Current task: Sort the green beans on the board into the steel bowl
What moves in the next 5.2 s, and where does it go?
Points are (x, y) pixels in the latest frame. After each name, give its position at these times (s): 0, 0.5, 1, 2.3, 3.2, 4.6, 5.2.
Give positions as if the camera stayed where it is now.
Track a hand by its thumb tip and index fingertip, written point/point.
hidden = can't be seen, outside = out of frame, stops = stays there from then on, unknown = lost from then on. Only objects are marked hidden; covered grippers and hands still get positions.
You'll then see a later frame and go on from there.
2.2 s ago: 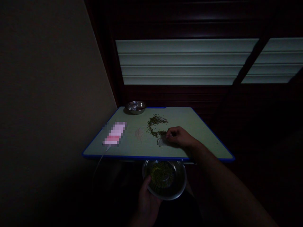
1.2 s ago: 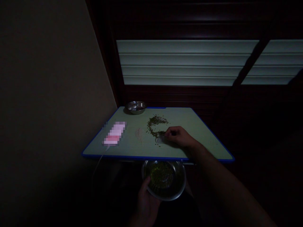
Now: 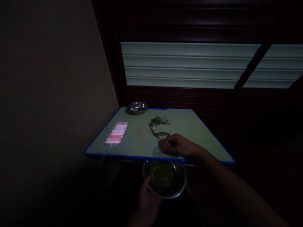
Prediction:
clear plastic scoop: (159, 151) (160, 140) (168, 133) (160, 138) (165, 140) stops
right hand: (164, 153)/(166, 152) (165, 141)/(167, 142) (170, 134)/(173, 136) (166, 137)/(168, 138) (171, 141)/(173, 140) stops

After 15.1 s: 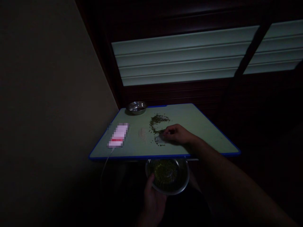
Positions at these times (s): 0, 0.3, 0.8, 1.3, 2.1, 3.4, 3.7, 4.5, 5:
clear plastic scoop: (159, 139) (159, 139) (158, 145) (162, 143) (161, 132) (161, 133) (162, 134) (162, 138) (162, 136)
right hand: (163, 137)/(164, 137) (162, 138)/(161, 137) (161, 143)/(161, 143) (167, 143)/(169, 143) (164, 134)/(167, 134) (168, 133)/(169, 134) (167, 136)/(169, 136) (168, 138)/(171, 138) (166, 138)/(169, 138)

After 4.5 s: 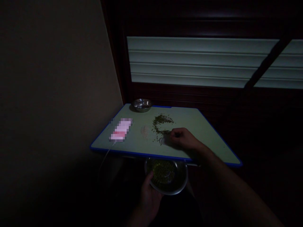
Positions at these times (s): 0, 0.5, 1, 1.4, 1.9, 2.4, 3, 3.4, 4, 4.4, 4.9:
clear plastic scoop: (165, 139) (164, 136) (162, 137) (164, 135) (164, 133) (161, 133) (162, 136) (161, 134) (155, 135) (154, 137) (158, 143)
right hand: (170, 139)/(173, 140) (169, 139)/(172, 139) (167, 138)/(170, 139) (167, 137)/(170, 138) (169, 135)/(170, 136) (165, 135)/(167, 136) (165, 138)/(168, 138) (165, 137)/(167, 137) (160, 135)/(162, 135) (159, 136)/(160, 135) (163, 141)/(163, 141)

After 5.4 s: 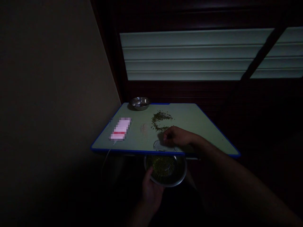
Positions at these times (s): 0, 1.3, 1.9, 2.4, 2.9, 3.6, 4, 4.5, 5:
clear plastic scoop: (159, 144) (156, 144) (171, 126) (168, 131) (174, 128) (169, 129) (164, 132) (153, 133) (158, 130)
right hand: (167, 144)/(166, 145) (162, 144)/(164, 144) (175, 125)/(177, 127) (173, 131)/(176, 133) (176, 128)/(179, 130) (172, 130)/(174, 132) (168, 135)/(169, 136) (157, 135)/(157, 137) (162, 129)/(163, 131)

